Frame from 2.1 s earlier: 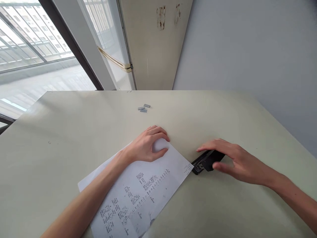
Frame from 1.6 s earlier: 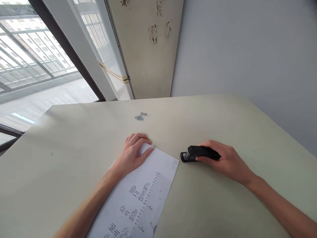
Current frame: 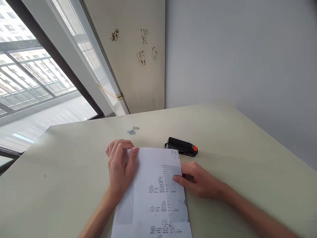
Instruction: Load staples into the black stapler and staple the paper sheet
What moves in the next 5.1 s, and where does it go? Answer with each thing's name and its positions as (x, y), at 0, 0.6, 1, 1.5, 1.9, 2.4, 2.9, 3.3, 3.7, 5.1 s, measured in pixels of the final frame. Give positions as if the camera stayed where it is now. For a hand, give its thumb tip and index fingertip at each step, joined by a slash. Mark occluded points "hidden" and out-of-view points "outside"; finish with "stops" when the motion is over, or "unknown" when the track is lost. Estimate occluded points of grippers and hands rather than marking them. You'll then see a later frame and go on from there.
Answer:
black stapler with orange button: (181, 147) (181, 147) (181, 147) (181, 147) (181, 147) (181, 147) (179, 147) (177, 153) (165, 165) (180, 175)
printed white paper sheet: (152, 197) (192, 153) (231, 159) (244, 146) stops
left hand: (134, 147)/(132, 155) (133, 151)/(133, 152) (136, 152)/(136, 153) (136, 153)/(137, 153) (136, 153)/(137, 153) (139, 154)/(138, 157) (140, 154)/(139, 158) (144, 158)/(143, 155) (158, 169)/(155, 166) (146, 158)/(168, 162)
right hand: (174, 178)/(179, 188) (210, 133)/(207, 141) (221, 130)/(223, 126) (218, 132)/(218, 126) (224, 126)/(221, 119) (196, 137)/(187, 142) (187, 147)/(183, 144) (180, 157)/(176, 150) (173, 164)/(167, 161) (180, 151)/(179, 161)

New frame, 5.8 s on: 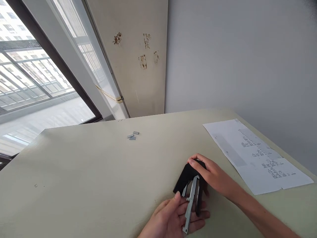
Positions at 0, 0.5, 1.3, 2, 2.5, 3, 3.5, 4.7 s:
black stapler with orange button: (191, 186) (195, 185) (197, 172) (181, 159) (174, 163) (171, 164) (171, 164) (173, 158)
silver staple strip: hidden hidden (184, 215) (170, 197) (172, 196) (172, 196) (192, 159) (206, 146)
left hand: (180, 192)/(201, 199) (193, 208)/(200, 213) (187, 204)/(195, 205) (167, 181)/(179, 188) (171, 185)/(182, 184) (165, 178)/(180, 178) (169, 182)/(183, 184) (153, 174)/(153, 157)
right hand: (189, 159)/(191, 169) (192, 156)/(193, 165) (201, 148)/(193, 152) (190, 160)/(186, 154) (184, 169)/(182, 155) (175, 199)/(170, 190) (192, 164)/(191, 157) (187, 165)/(184, 156)

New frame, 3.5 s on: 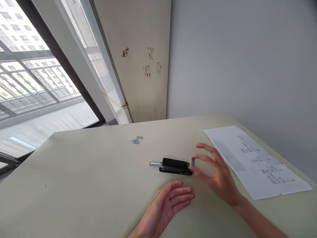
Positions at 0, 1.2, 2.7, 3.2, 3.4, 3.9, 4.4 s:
black stapler with orange button: (175, 167) (175, 161) (133, 145) stops
silver staple strip: (193, 162) (207, 151) stops
left hand: (171, 183)/(185, 186) (156, 177)/(157, 160) (153, 166)/(154, 165) stops
right hand: (193, 167)/(192, 160) (189, 168)/(186, 160) (189, 169)/(183, 164) stops

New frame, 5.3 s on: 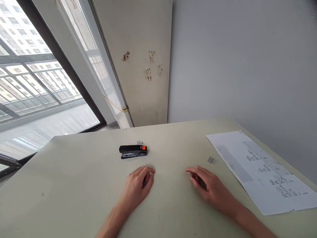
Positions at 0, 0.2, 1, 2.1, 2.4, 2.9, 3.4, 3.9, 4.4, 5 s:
printed white paper sheet: (260, 171) (260, 171) (260, 171) (230, 162) (215, 182) (180, 211) (123, 217) (117, 219) (109, 214) (109, 214)
silver staple strip: (211, 160) (211, 160) (211, 160) (194, 186) (188, 194) (190, 217) (157, 160) (150, 149) (150, 145) (150, 145)
left hand: (152, 175)/(154, 175) (152, 174)/(154, 175) (153, 174)/(154, 175) (152, 175)/(153, 176) (157, 179)/(160, 179) (149, 200)/(157, 189) (119, 204)/(121, 183) (111, 207)/(112, 187) (91, 204)/(93, 187) (88, 184)/(92, 175)
right hand: (193, 178)/(185, 175) (192, 178)/(185, 175) (192, 177)/(185, 175) (196, 169)/(197, 155) (185, 199)/(186, 195) (188, 224)/(187, 213) (157, 162)/(157, 160) (149, 151)/(148, 147) (172, 166)/(165, 158) (192, 179)/(183, 170)

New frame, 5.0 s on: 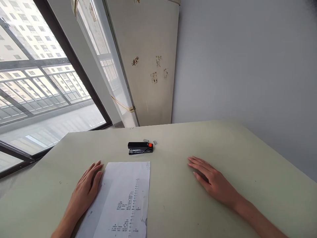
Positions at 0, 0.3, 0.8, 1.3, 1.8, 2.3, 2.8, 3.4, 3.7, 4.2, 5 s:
black stapler with orange button: (141, 147) (141, 147) (141, 147) (141, 147) (141, 147) (141, 147) (141, 147) (141, 146) (147, 146) (190, 176) (191, 171)
printed white paper sheet: (119, 200) (119, 200) (119, 200) (121, 198) (128, 197) (164, 199) (170, 198) stops
left hand: (101, 174)/(103, 167) (102, 175)/(103, 166) (103, 175)/(103, 165) (104, 175)/(105, 165) (109, 175)/(107, 165) (137, 174)/(131, 162) (138, 165)/(130, 152) (140, 146)/(140, 143) (146, 150)/(147, 144) (187, 178)/(190, 173) (180, 196)/(170, 157)
right hand: (196, 174)/(186, 165) (195, 173)/(187, 165) (195, 173)/(186, 165) (195, 174)/(186, 165) (195, 173)/(186, 165) (196, 173)/(187, 165) (197, 172)/(190, 158) (197, 171)/(189, 158) (197, 171)/(189, 159) (196, 182)/(191, 170) (198, 175)/(194, 168)

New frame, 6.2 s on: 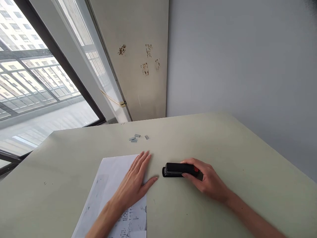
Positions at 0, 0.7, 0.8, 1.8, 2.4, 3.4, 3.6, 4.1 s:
black stapler with orange button: (182, 171) (181, 170) (181, 170) (184, 169) (193, 164) stops
silver staple strip: (134, 141) (134, 141) (134, 141) (134, 141) (134, 141) hidden hidden (155, 148)
left hand: (156, 178)/(154, 155) (169, 176)/(168, 170) (169, 176)/(168, 170) (165, 171)/(167, 169) (163, 169)/(165, 167) (137, 139)/(138, 141) (140, 138)/(140, 140) (156, 144)/(157, 156)
right hand: (185, 173)/(181, 167) (192, 159)/(187, 166) (192, 159)/(187, 166) (187, 172)/(184, 168) (194, 170)/(193, 162) stops

